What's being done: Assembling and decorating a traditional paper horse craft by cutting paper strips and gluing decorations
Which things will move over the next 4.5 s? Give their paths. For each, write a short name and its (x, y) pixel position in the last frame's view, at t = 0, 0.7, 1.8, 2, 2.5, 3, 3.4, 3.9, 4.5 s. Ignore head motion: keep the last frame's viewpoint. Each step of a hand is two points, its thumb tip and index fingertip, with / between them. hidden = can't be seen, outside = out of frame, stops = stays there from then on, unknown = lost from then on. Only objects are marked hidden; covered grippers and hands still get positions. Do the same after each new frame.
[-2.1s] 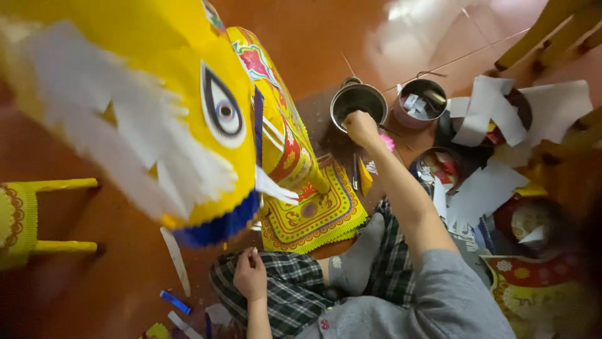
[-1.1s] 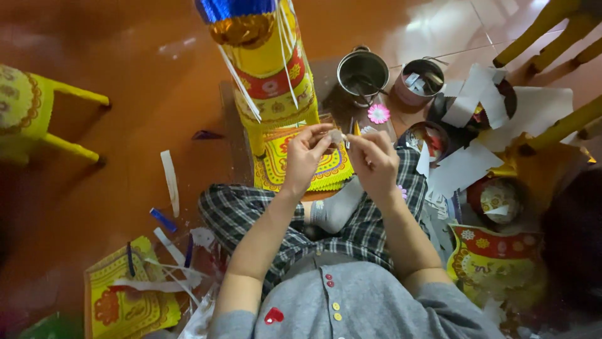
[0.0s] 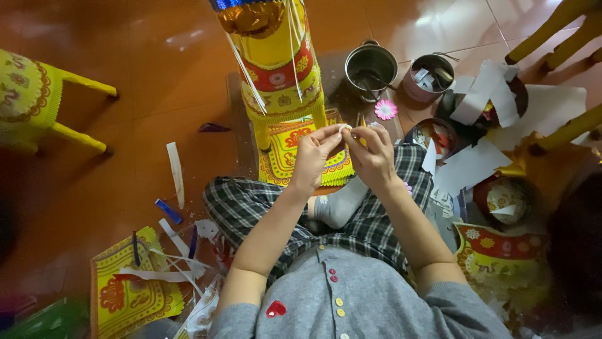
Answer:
small round paper rosette: (345, 128) (333, 131) (338, 64) outside hidden hidden hidden hidden hidden
small round paper rosette: hidden hidden (201, 107) (170, 39) hidden hidden hidden hidden hidden
left hand: (342, 134)/(344, 124) (336, 134)/(336, 126) (199, 107)/(198, 102) (175, 51)/(170, 38) (186, 15)/outside (210, 20)/outside (225, 32)/outside (233, 40)/outside (179, 170)/(173, 165)
right hand: (353, 138)/(343, 132) (343, 141)/(337, 135) (346, 63)/(344, 61) outside outside outside outside outside (408, 110)/(407, 114)

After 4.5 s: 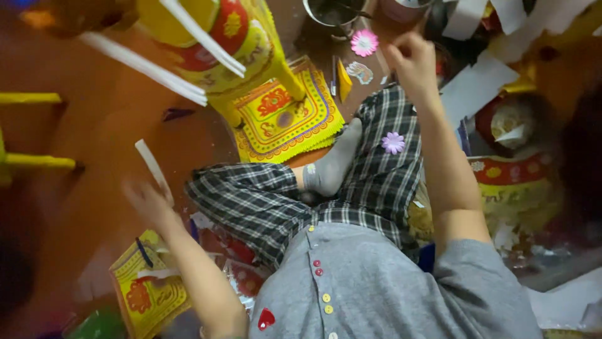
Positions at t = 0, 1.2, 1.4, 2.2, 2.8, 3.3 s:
yellow paper horse: (207, 38) (207, 38) (207, 38) (177, 29) (177, 23) (178, 57)
white pen with blue tip: hidden (334, 67) (339, 66) (347, 49) outside hidden
right hand: (386, 50)/(386, 55) (323, 91)/(327, 85) (330, 83)/(328, 79) (343, 52)/(342, 43) outside unknown

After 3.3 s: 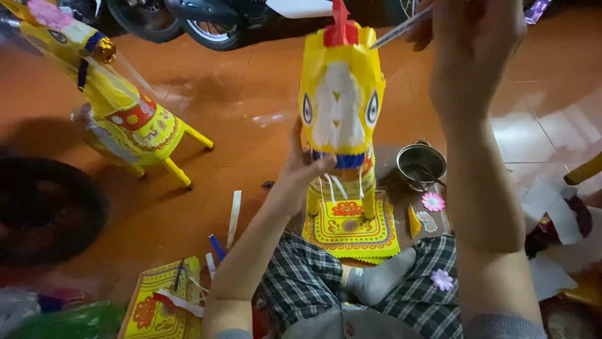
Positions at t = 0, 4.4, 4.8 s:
yellow paper horse: (340, 132) (347, 149) (348, 151)
white pen with blue tip: (409, 24) hidden (327, 58)
left hand: (332, 159)/(305, 114) (338, 199)/(310, 147) (341, 206)/(309, 152)

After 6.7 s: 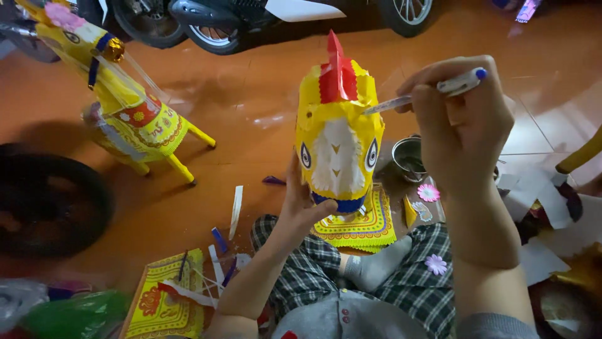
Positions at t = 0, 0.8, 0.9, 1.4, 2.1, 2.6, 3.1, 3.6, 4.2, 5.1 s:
yellow paper horse: (338, 149) (337, 151) (338, 149) (335, 145) (332, 124) (338, 132) (318, 132) stops
white pen with blue tip: (428, 92) (407, 89) (415, 76) (397, 91) (417, 135) (387, 216) (394, 211) stops
left hand: (334, 204)/(303, 148) (334, 204)/(306, 151) (334, 204)/(305, 151) (329, 200)/(304, 148) (323, 110)/(300, 85) (312, 123)/(300, 110) (309, 229)/(305, 226) (331, 235)/(332, 233) (335, 235)/(335, 236) (352, 237)/(356, 233)
right hand: (421, 80)/(426, 84) (400, 75)/(405, 83) (403, 65)/(411, 74) (385, 85)/(392, 92) (414, 122)/(405, 131) (376, 229)/(379, 223) (399, 219)/(404, 218) (412, 217)/(412, 216) (426, 201)/(426, 201) (359, 225)/(357, 225)

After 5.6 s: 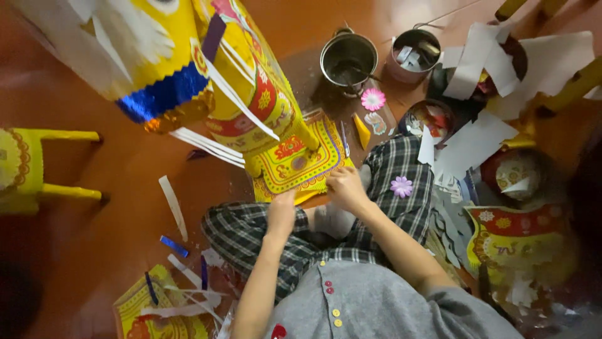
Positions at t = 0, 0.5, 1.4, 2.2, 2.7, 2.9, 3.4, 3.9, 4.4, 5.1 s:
folded yellow paper ear: hidden hidden (304, 182) (303, 176) (310, 168) (323, 166) (312, 190) (325, 199) (321, 197) (310, 199)
left hand: (292, 201)/(295, 191) (306, 180)/(305, 178) (294, 172)/(294, 163) (296, 173)/(299, 172) (309, 175)/(308, 171) (318, 170)/(319, 168) (314, 205)/(322, 203) (318, 218)/(322, 214) (320, 202)/(321, 204) (306, 205)/(310, 206)
right hand: (326, 189)/(329, 188) (328, 118)/(324, 107) (309, 71)/(315, 52) (335, 91)/(329, 76) (351, 121)/(338, 99) (339, 163)/(322, 158) (324, 204)/(324, 205) (347, 201)/(352, 202) (449, 195)/(453, 195) (444, 184)/(448, 182)

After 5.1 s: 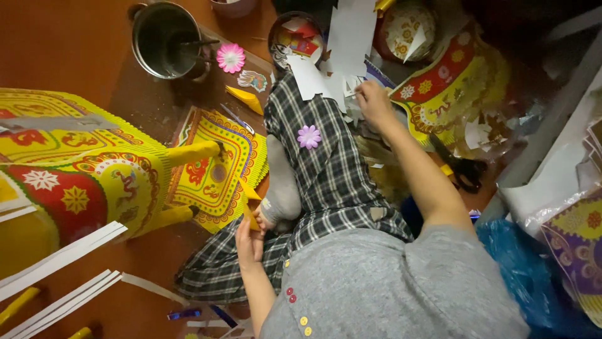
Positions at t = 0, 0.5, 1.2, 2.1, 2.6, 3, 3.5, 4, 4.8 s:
folded yellow paper ear: (250, 207) (250, 209) (253, 206) (251, 207) (251, 206) (250, 204) (249, 210) (249, 205) (233, 230)
clear plastic bowl of gold foil pieces: (483, 135) (483, 135) (492, 129) (376, 86) (372, 86) (366, 85) (364, 104) stops
left hand: (250, 216)/(255, 213) (243, 217)/(254, 212) (248, 213)/(257, 207) (247, 215)/(256, 208) (247, 215)/(256, 208) (247, 214)/(257, 207) (247, 216)/(257, 210) (248, 212)/(251, 201) (233, 227)/(248, 218)
right hand: (355, 96)/(357, 92) (354, 64)/(355, 50) (464, 101)/(464, 100) (359, 114)/(360, 116) (369, 84)/(376, 90) (367, 79)/(373, 77) (381, 84)/(386, 81) (272, 181)/(268, 177) (251, 225)/(239, 228)

